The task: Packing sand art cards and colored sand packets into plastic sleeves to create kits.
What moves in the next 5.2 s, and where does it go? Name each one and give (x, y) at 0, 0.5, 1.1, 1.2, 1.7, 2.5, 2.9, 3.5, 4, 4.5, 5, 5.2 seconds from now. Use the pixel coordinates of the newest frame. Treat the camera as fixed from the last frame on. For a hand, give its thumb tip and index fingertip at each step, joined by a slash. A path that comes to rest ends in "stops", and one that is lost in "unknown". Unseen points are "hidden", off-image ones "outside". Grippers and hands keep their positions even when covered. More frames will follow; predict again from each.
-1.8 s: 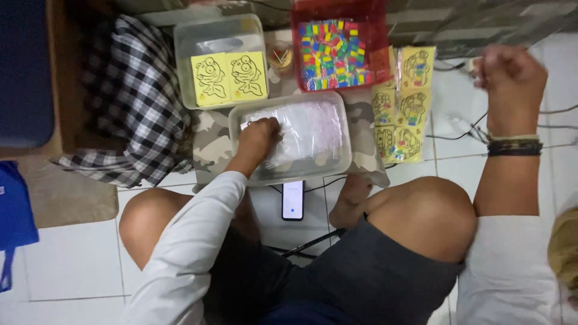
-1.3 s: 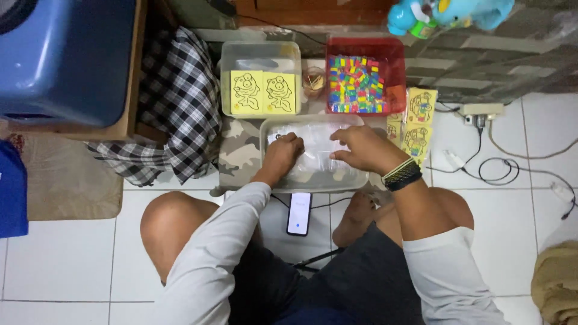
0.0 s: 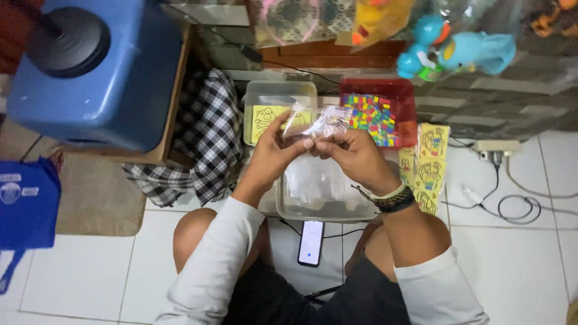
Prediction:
yellow fish sand art card: (301, 117) (301, 117) (301, 117) (301, 117) (301, 117) (295, 134) (302, 132) (333, 106) (353, 98) (331, 114) (321, 127) (311, 135)
clear plastic sleeve: (316, 123) (323, 132) (320, 137) (318, 136) (303, 116) (284, 99) (283, 95) (280, 96) (312, 128) (317, 150) (315, 149) (312, 147)
left hand: (309, 147)/(290, 114) (305, 139)/(305, 127) (306, 150)/(307, 139) (306, 150)/(306, 136) (272, 127)/(273, 117) (261, 114)/(258, 105) (252, 112)/(251, 105) (261, 115)/(259, 105) (289, 142)/(290, 132) (298, 147)/(302, 137) (303, 149)/(305, 143) (305, 149)/(304, 144)
right hand: (318, 146)/(315, 142) (323, 128)/(326, 121) (306, 152)/(309, 140) (309, 147)/(313, 144) (332, 109)/(334, 108) (289, 143)/(287, 116) (306, 136)/(299, 105) (347, 100)/(355, 100) (371, 103)/(374, 102) (359, 109)/(356, 104) (343, 116)/(344, 98) (329, 120)/(332, 115)

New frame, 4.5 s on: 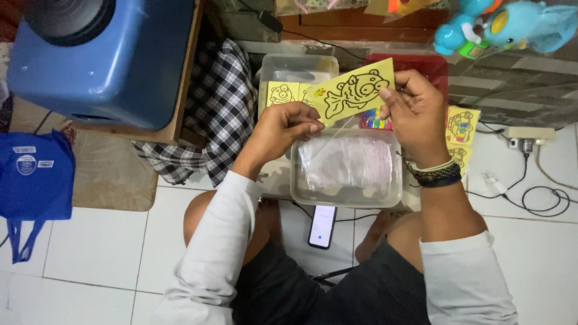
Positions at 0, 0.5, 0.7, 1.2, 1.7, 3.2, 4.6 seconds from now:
yellow fish sand art card: (352, 92) (341, 107) (330, 116) (311, 142) (317, 141) (307, 120) (327, 129)
clear plastic sleeve: (332, 131) (330, 129) (327, 128) (318, 137) (323, 134) (321, 109) (336, 119)
multicolored sand packet strip: hidden hidden hidden hidden hidden (397, 117) (390, 78)
left hand: (315, 128)/(319, 117) (320, 130)/(322, 124) (322, 130)/(322, 125) (321, 127)/(323, 118) (325, 132)/(327, 112) (306, 124)/(305, 118) (324, 133)/(323, 124)
right hand: (386, 88)/(383, 81) (368, 95)/(371, 75) (352, 100)/(356, 94) (326, 126)/(326, 120) (338, 118)/(336, 114) (403, 119)/(400, 117) (392, 79)/(409, 72)

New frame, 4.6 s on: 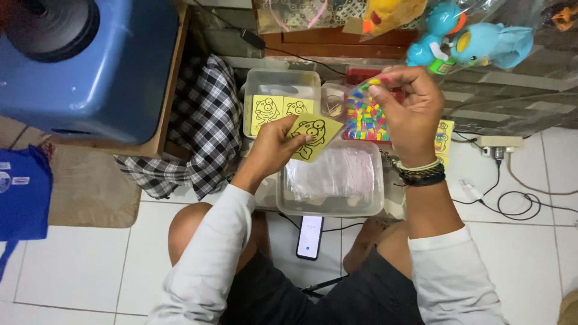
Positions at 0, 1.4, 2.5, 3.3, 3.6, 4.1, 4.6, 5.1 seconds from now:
yellow fish sand art card: (312, 136) (317, 135) (320, 125) (292, 107) (291, 106) (287, 104) stops
clear plastic sleeve: (321, 126) (324, 128) (327, 115) (300, 96) (300, 95) (295, 93) stops
multicolored sand packet strip: (368, 88) (322, 138) (322, 145) (297, 127) (296, 126) stops
left hand: (310, 140)/(309, 132) (321, 140)/(318, 133) (312, 134)/(312, 130) (282, 119)/(282, 113) (281, 118)/(282, 110) (278, 116)/(279, 109) stops
right hand: (370, 88)/(385, 82) (336, 111)/(340, 104) (349, 106)/(349, 103) (345, 115)/(332, 104) (336, 119)/(341, 114) (345, 110)/(342, 108) (344, 106)/(339, 99) (344, 100)/(343, 94)

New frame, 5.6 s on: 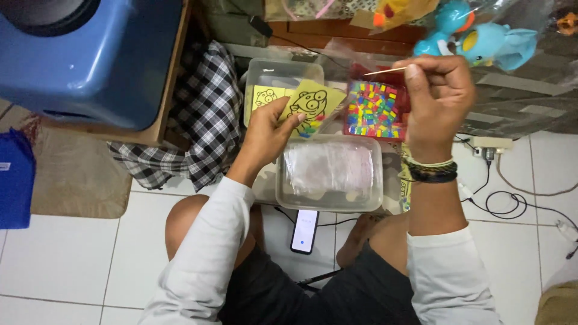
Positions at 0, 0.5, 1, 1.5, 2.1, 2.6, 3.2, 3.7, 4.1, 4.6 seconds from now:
yellow fish sand art card: (312, 107) (327, 120) (330, 123) (329, 119) (332, 120) (332, 121) (329, 121) (325, 122) (323, 124) (321, 119)
clear plastic sleeve: (325, 97) (337, 112) (339, 116) (338, 109) (339, 112) (339, 113) (337, 114) (336, 114) (333, 115) (329, 107)
multicolored sand packet strip: (312, 125) (327, 138) (338, 143) (335, 139) (340, 141) (340, 142) (338, 138) (332, 135) (328, 138) (336, 133)
wooden toothpick: (385, 71) (352, 96) hidden hidden hidden hidden hidden hidden hidden hidden
left hand: (300, 118)/(301, 111) (317, 129)/(319, 125) (326, 131)/(324, 130) (320, 128)/(323, 123) (324, 129)/(329, 122) (325, 131)/(330, 125) (321, 128)/(326, 120) (321, 127)/(325, 120) (315, 125)/(317, 123) (318, 118)/(315, 121)
right hand: (410, 71)/(424, 66) (358, 96)/(362, 88) (343, 104)/(345, 98) (358, 101)/(360, 94) (351, 104)/(356, 98) (349, 105)/(347, 97) (347, 109)/(350, 103) (351, 110)/(355, 104) (363, 100)/(372, 94) (342, 100)/(345, 90)

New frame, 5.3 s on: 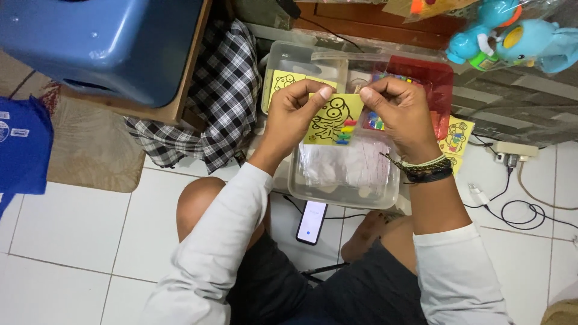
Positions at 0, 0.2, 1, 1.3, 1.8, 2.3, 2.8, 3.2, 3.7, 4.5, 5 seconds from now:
yellow fish sand art card: (332, 118) (333, 119) (337, 120) (334, 120) (330, 114) (329, 114) (329, 115) (328, 118) (334, 118) (351, 113) (384, 126)
clear plastic sleeve: (340, 105) (341, 103) (346, 106) (343, 106) (337, 101) (335, 103) (331, 115) (330, 118) (336, 118) (353, 114) (385, 127)
multicolored sand packet strip: (346, 132) (345, 131) (352, 135) (349, 133) (343, 127) (342, 124) (339, 124) (342, 129) (349, 132) (370, 128) (419, 139)
left hand: (333, 91)/(338, 87) (328, 84)/(337, 87) (341, 107)/(348, 82) (337, 108)/(345, 90) (332, 101)/(340, 81) (325, 102)/(333, 88) (320, 101)/(326, 93) (321, 101)/(323, 96) (319, 105)/(321, 92) (334, 99)/(335, 88) (388, 107)/(387, 109)
right hand: (362, 90)/(362, 94) (362, 83)/(360, 98) (379, 81)/(373, 97) (375, 84)/(369, 93) (355, 102)/(364, 79) (356, 102)/(362, 91) (356, 105)/(359, 96) (355, 104)/(357, 100) (354, 102)/(360, 89) (376, 100)/(385, 96) (439, 123)/(440, 118)

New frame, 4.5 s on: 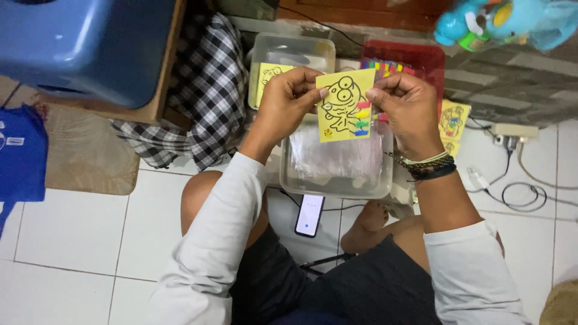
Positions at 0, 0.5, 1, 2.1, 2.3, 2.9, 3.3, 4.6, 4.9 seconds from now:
yellow fish sand art card: (345, 106) (379, 117) (460, 145) (406, 184) (411, 182) (411, 182) hidden hidden hidden
clear plastic sleeve: (347, 106) (379, 118) (460, 145) (407, 184) (412, 182) (412, 182) hidden hidden hidden
multicolored sand packet strip: (362, 119) (413, 129) (494, 148) hidden hidden (424, 187) hidden hidden hidden
clear plastic sleeve: hidden hidden hidden hidden hidden (324, 150) (333, 151) (326, 106) (318, 111)
left hand: (325, 91)/(325, 80) (379, 97)/(379, 99) (353, 95)/(351, 93) (306, 126)/(305, 120) (307, 131)/(315, 117) (308, 156)/(307, 144) (309, 149)/(312, 149) (308, 120)/(315, 116) (309, 124)/(310, 119)
right hand: (368, 91)/(376, 86) (432, 112)/(433, 106) (487, 137)/(490, 135) (420, 181)/(421, 176) (408, 183)/(412, 172) (479, 125)/(483, 109) (368, 141)/(366, 131) (348, 97)/(360, 72) (317, 129)/(325, 99)

